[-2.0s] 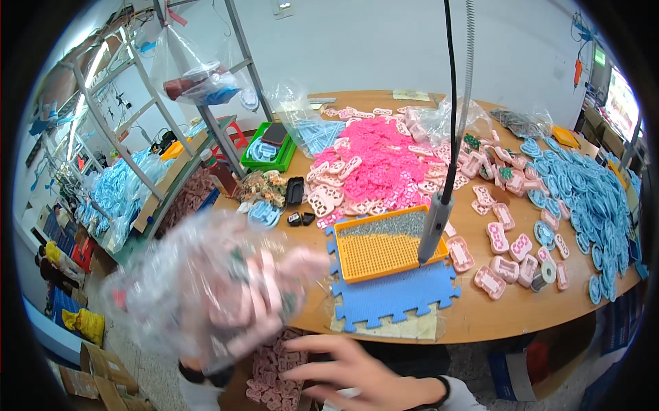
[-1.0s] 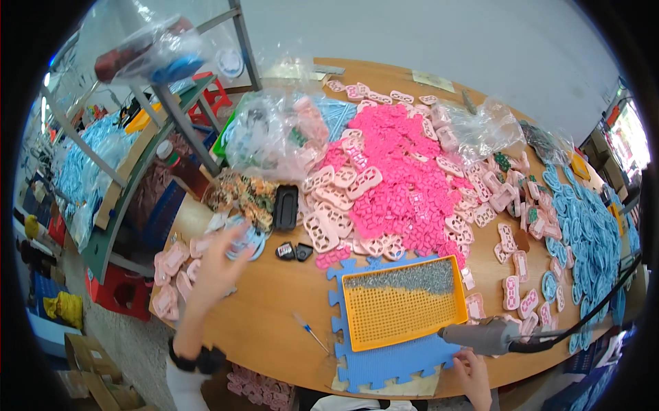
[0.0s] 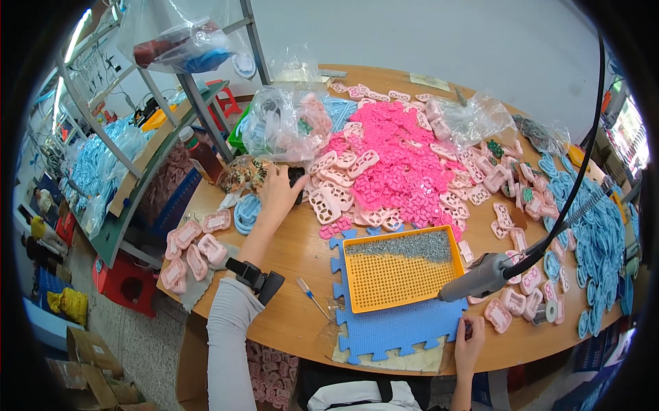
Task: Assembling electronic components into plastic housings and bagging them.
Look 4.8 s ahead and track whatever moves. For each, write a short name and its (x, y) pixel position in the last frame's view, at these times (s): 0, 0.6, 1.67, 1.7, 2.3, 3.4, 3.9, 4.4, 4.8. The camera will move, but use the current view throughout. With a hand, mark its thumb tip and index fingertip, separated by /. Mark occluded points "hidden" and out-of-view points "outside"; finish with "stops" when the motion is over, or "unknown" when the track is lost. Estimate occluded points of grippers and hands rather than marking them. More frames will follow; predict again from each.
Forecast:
pink plastic housing: (479, 282) (479, 282) (479, 282) (479, 282) (479, 282) (479, 282) (479, 282) (501, 283) (424, 370)
left hand: (300, 177)/(285, 170) (276, 377)/(276, 376) (292, 379)/(297, 384) (292, 377)/(297, 383) (284, 369)/(288, 377) (362, 349)/(357, 317) (375, 358)/(377, 329) (376, 351)/(376, 330) (389, 382)/(397, 340)
right hand: (463, 322)/(463, 323) (478, 338)/(474, 337) (443, 400)/(438, 403) (443, 400)/(439, 403) (430, 390)/(431, 392) (459, 325)/(468, 326) (470, 340)/(479, 338) (493, 298)/(506, 290) (423, 395)/(434, 374)

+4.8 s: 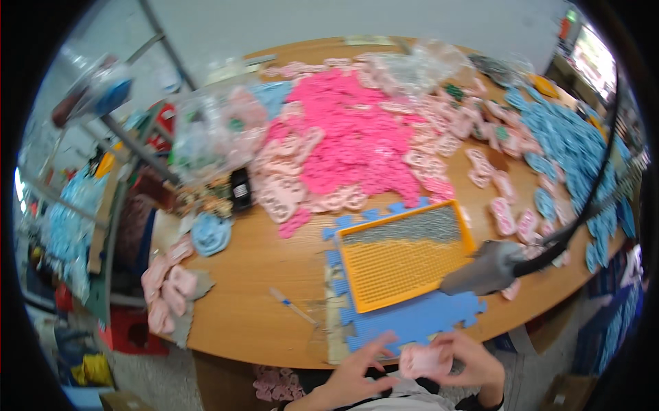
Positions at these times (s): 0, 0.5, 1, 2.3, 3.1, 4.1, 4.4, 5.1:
thin tool with blue and clear handle: (288, 304) (288, 304) (288, 304) (169, 241) hidden hidden hidden hidden
pink plastic housing: (425, 361) (173, 264) (174, 250) (175, 255) (175, 255) (175, 255) (175, 255) hidden
pink plastic housing: (511, 289) (511, 289) hidden hidden (505, 290) (504, 271) (505, 269) (507, 263)
left hand: (393, 377)/(389, 332) (170, 276)/(168, 267) (176, 261)/(165, 252) (171, 254)/(168, 251) (256, 308)/(258, 290) (303, 319)/(296, 303) (320, 319)/(315, 303) (307, 316)/(305, 303)
right hand: (433, 382)/(438, 358) (373, 401)/(364, 375) outside (482, 333)/(476, 324) (493, 293)/(513, 271) (494, 273)/(519, 257) (506, 275)/(525, 259) (500, 270)/(521, 257)

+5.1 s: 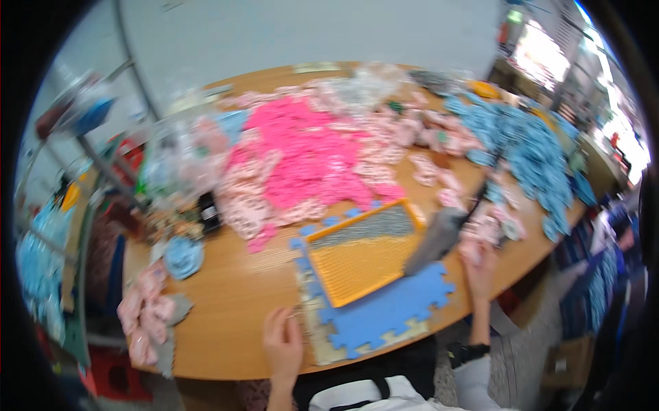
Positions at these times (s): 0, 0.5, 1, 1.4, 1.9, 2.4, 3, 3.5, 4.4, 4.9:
pink plastic housing: (471, 248) (457, 235) (462, 253) (505, 251) (516, 224) (442, 321) (298, 333) (185, 315) (185, 296) (183, 297)
pink plastic housing: hidden (522, 227) (522, 227) (522, 227) (513, 222) (485, 314) hidden hidden (167, 312) (167, 311)
pink plastic housing: hidden (499, 175) (499, 175) (499, 175) (499, 175) (499, 175) (499, 175) (492, 175) (511, 188) (362, 353)
left hand: (291, 322)/(288, 310) (286, 323)/(280, 309) (286, 321)/(282, 312) (284, 322)/(280, 313) (277, 322)/(272, 313) (360, 358)/(332, 314) (200, 339)/(188, 331) (190, 328)/(162, 326) (196, 312)/(180, 296) (343, 358)/(367, 337)
right hand: (466, 256)/(483, 241) (457, 246)/(465, 225) (457, 266)/(469, 244) (495, 250)/(505, 245) (507, 231)/(517, 226) (466, 315)/(473, 298) (417, 356)/(399, 339) (485, 183)/(488, 175) (521, 207)/(519, 190) (391, 396)/(369, 386)

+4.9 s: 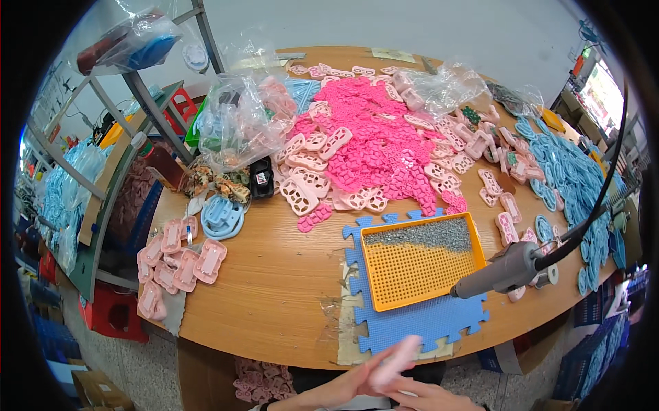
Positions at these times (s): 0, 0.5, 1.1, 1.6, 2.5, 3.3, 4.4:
yellow tray of screws: (422, 261) (422, 261) (423, 261) (422, 273) (413, 273) stops
blue foam mat: (420, 313) (420, 313) (420, 313) (413, 335) (400, 331) stops
pink plastic housing: (394, 364) (247, 299) (216, 286) stops
pink housing with green circuit board: hidden hidden hidden (519, 162) (508, 162) (532, 186) (407, 349)
left hand: (372, 363)/(396, 345) (228, 297)/(249, 286) (320, 309)/(304, 280) (369, 328)/(354, 296) (370, 328)/(348, 294) (362, 326)/(346, 294) (386, 354)/(387, 329)
right hand: (400, 410)/(384, 395) (430, 374)/(414, 356) (472, 280)/(475, 267) (476, 285)/(473, 276) (504, 181)/(508, 160) (518, 188)/(528, 171) (417, 373)/(416, 344)

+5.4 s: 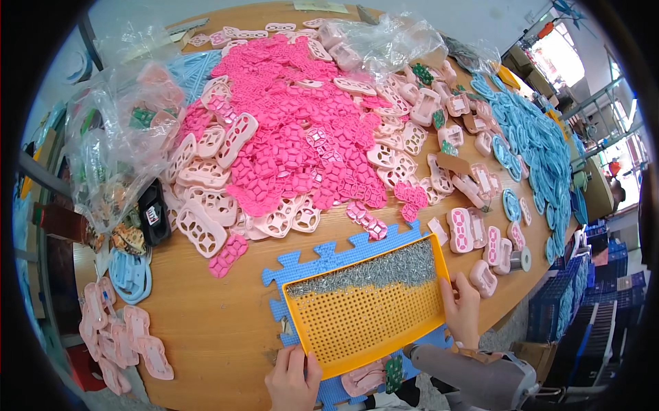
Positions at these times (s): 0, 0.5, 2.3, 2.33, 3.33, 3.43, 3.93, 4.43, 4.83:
yellow tray of screws: (368, 304) (365, 297) (236, 405) outside outside outside outside outside outside
left hand: (312, 357)/(306, 350) (302, 353)/(298, 343) outside outside outside outside outside outside outside
right hand: (446, 281)/(447, 284) (442, 279)/(445, 281) (393, 410)/(393, 384) outside/(326, 404) outside outside outside outside outside/(265, 409)

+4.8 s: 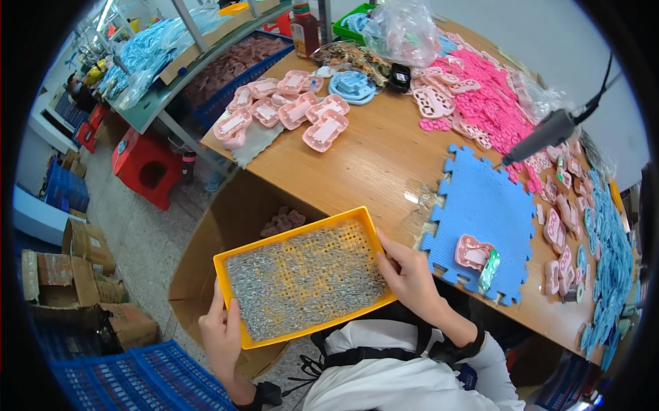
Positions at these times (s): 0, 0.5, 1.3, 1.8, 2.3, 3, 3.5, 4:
yellow tray of screws: (304, 277) (271, 272) (274, 269) (292, 265) (303, 265) (335, 268) (343, 260) (319, 254)
left hand: (222, 304)/(208, 279) (203, 305)/(189, 282) (201, 301)/(189, 278) (215, 299)/(203, 277) (224, 292)/(213, 267) (252, 293)/(240, 263) (262, 289)/(248, 259) (241, 283)/(228, 255)
right hand: (375, 261)/(370, 234) (335, 252)/(328, 218) (341, 244)/(333, 213) (367, 245)/(362, 213) (372, 249)/(370, 215) (414, 257)/(412, 226) (416, 246)/(409, 212) (401, 234)/(393, 206)

